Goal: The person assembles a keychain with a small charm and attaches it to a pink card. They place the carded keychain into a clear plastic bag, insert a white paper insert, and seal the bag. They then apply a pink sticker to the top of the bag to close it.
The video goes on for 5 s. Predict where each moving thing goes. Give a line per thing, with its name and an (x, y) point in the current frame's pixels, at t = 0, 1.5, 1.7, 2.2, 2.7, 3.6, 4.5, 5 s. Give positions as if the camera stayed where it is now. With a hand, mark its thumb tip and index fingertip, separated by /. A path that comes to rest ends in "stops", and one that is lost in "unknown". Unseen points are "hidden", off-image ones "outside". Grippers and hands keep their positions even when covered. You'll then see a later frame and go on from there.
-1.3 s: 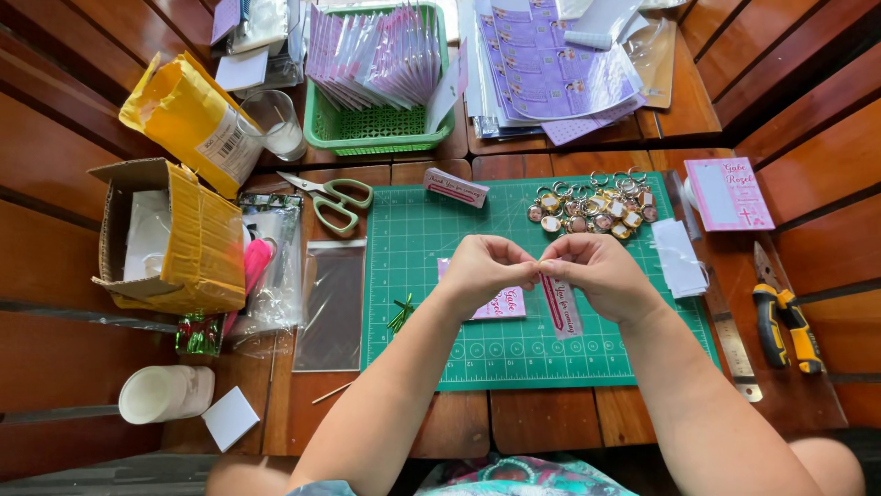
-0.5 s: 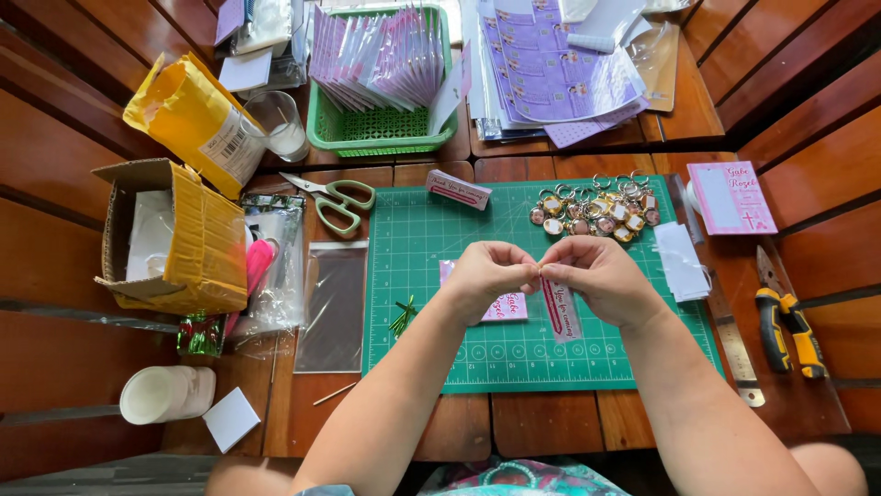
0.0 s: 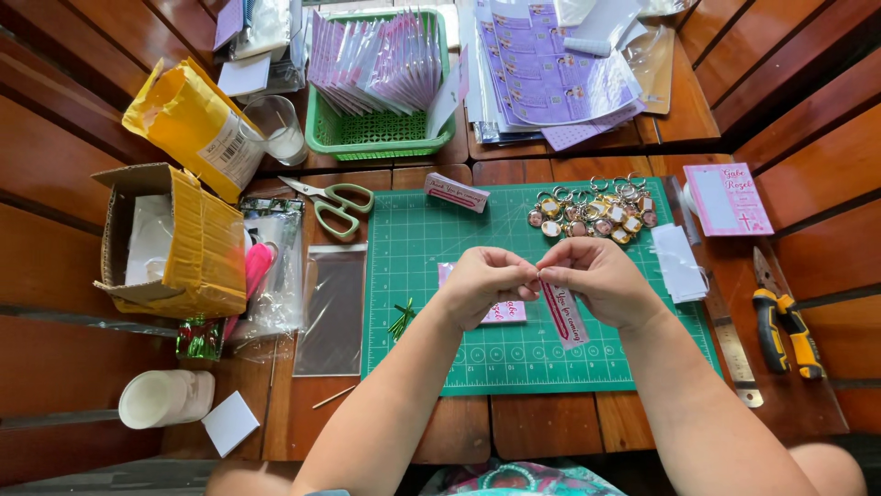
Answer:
pink thank-you sticker: (563, 311) (536, 269) (536, 269) (531, 282) (531, 274) (557, 287) (544, 288) (542, 289)
clear bag with pink keychain card: (493, 306) (493, 306) (493, 306) (493, 306) (493, 306) (485, 287) stops
left hand: (536, 274)/(535, 274) (550, 257)/(535, 254) (540, 256)/(535, 260) (512, 255)/(516, 263) (513, 253)/(522, 260) (515, 305)/(519, 286) (519, 315)/(519, 271) (518, 318)/(520, 271)
right hand: (538, 275)/(541, 265) (551, 241)/(547, 245) (554, 238)/(550, 242) (559, 246)/(557, 251) (544, 275)/(551, 266) (553, 283)/(550, 264) (541, 280)/(533, 266) (540, 280)/(532, 265)

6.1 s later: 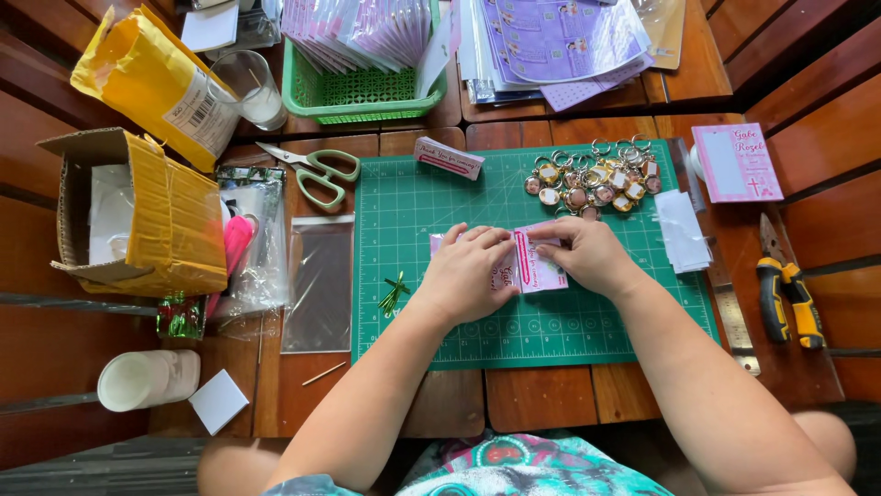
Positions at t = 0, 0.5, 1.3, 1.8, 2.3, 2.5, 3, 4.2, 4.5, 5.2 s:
left hand: (515, 293)/(515, 243) (514, 293)/(515, 244) (516, 293)/(516, 244) (518, 295)/(520, 249) (517, 294)/(520, 263) (516, 293)/(523, 263) (516, 292)/(522, 264) (518, 294)/(519, 237) (518, 293)/(517, 232) (518, 249)/(518, 236)
right hand: (537, 249)/(526, 234) (536, 250)/(527, 235) (536, 250)/(525, 235) (536, 251)/(525, 237) (536, 252)/(526, 239) (537, 251)/(526, 238) (531, 267)/(527, 236) (529, 285)/(532, 257) (533, 297)/(535, 258) (534, 292)/(534, 259)

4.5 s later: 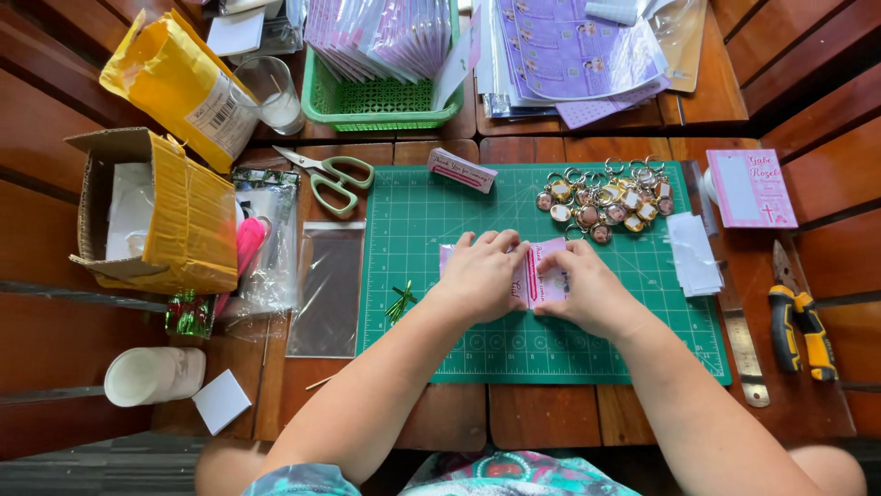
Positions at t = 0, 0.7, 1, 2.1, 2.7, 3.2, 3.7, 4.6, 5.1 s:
pink thank-you sticker: (546, 273) (546, 272) (549, 274) (549, 273) (601, 241) (560, 263) (563, 257) stops
clear bag with pink keychain card: (487, 277) (487, 277) (488, 277) (493, 275) (548, 290) (519, 270) (501, 269) (507, 266) (508, 265)
white sticker backing strip: hidden hidden hidden hidden (609, 234) (567, 262) (571, 249) (701, 254) (701, 254)
left hand: (525, 308)/(526, 247) (526, 264)/(526, 251) (528, 287)/(527, 248) (542, 313)/(535, 252) (536, 254)/(529, 263) (512, 248)/(507, 225) (552, 289)/(543, 257) stops
right hand: (539, 313)/(543, 274) (540, 308)/(541, 274) (548, 316)/(546, 270) (571, 273)/(563, 265) (606, 238)/(603, 208) (572, 269)/(575, 244) (568, 270)/(568, 268) (711, 251)/(728, 249) (625, 263)/(626, 248)

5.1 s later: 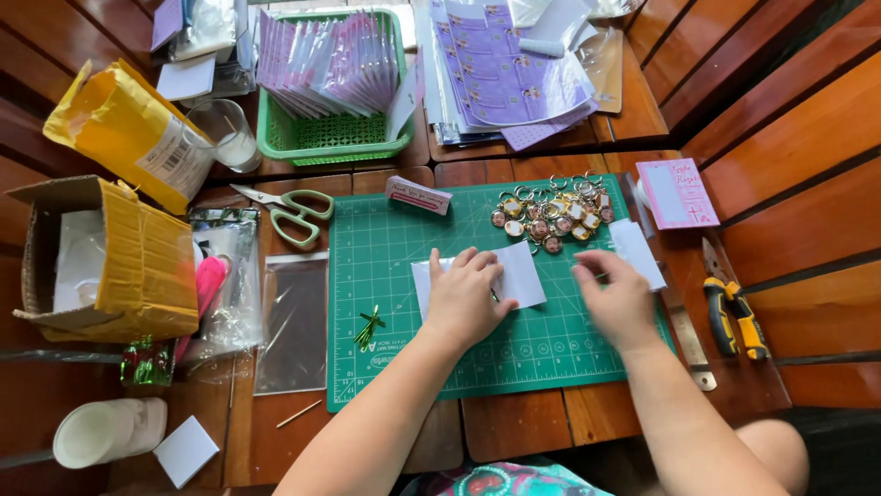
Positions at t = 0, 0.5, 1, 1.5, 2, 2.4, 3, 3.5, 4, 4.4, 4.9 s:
pink thank-you sticker: (523, 273) (508, 277) (501, 278) (503, 272) (507, 279) (507, 276) (509, 277) (510, 279) (509, 277) (498, 267) outside
clear bag with pink keychain card: (468, 282) (461, 286) (460, 286) (464, 287) (467, 286) (467, 285) (470, 286) (470, 286) (475, 283) (457, 279) (345, 45)
left hand: (510, 305)/(501, 271) (509, 307)/(499, 266) (500, 303)/(492, 275) (500, 263)/(489, 251) (503, 261)/(489, 248) (519, 279)/(490, 247) (510, 244)/(496, 246) (513, 246)/(495, 248) (500, 329)/(487, 268) (475, 299)/(467, 263) (344, 69)/(337, 58)
right hand: (574, 270)/(574, 256) (516, 279)/(510, 268) (508, 284)/(505, 273) (506, 283)/(503, 277) (519, 325)/(505, 307) (517, 325)/(504, 306) (522, 329)/(506, 305) (527, 332)/(505, 308) (514, 330)/(519, 306) stops

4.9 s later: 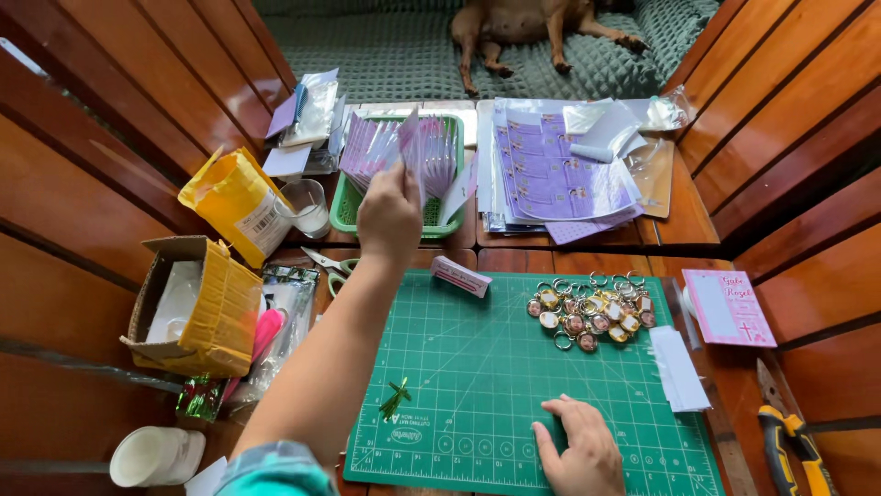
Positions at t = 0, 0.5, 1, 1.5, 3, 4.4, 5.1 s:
pink thank-you sticker: (409, 130) (472, 173) stops
clear bag with pink keychain card: (410, 157) (464, 183) (463, 184) (460, 188) (453, 192) stops
green twist tie: hidden hidden hidden hidden (394, 389) (465, 365) (480, 366)
left hand: (408, 173)/(404, 162) (456, 205)/(445, 183) (447, 211)/(447, 218) (456, 214)/(441, 227) (361, 358)/(363, 351) (463, 350)/(467, 346) (475, 362)/(481, 353)
right hand: (537, 426)/(545, 406) (539, 425)/(544, 410) (538, 427)/(542, 419) (539, 426)/(543, 425) (400, 386)/(406, 381) (470, 371)/(463, 366) (480, 372)/(487, 365)

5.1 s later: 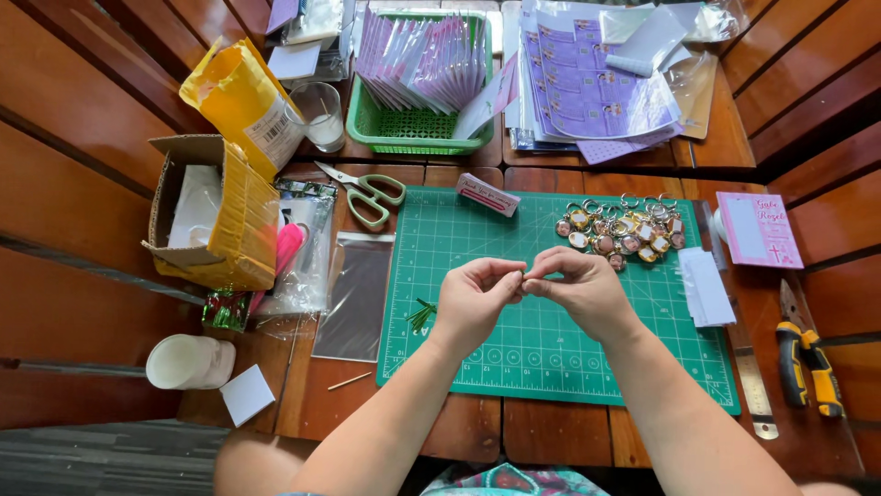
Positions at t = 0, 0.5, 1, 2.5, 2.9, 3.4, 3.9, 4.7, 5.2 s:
green twist tie: (523, 280) (523, 281) (530, 276) (619, 282) (628, 273) (666, 257) (654, 257) (651, 243) hidden
metal keychain with charm: hidden hidden hidden (630, 224) (624, 222) (615, 233) (624, 235) (630, 245) hidden
left hand: (519, 276)/(524, 267) (519, 278)/(525, 270) (525, 271)/(526, 266) (642, 218)/(625, 212) (624, 175)/(624, 181) (611, 202)/(626, 194) (624, 246)/(622, 229) (651, 265)/(638, 237) (726, 293)/(729, 269)
right hand: (524, 285)/(531, 279) (519, 286)/(527, 281) (532, 282)/(535, 273) (618, 284)/(626, 276) (630, 278)/(637, 268) (677, 260)/(683, 252) (665, 265)/(672, 255) (658, 236)/(655, 236) (747, 256)/(751, 259)

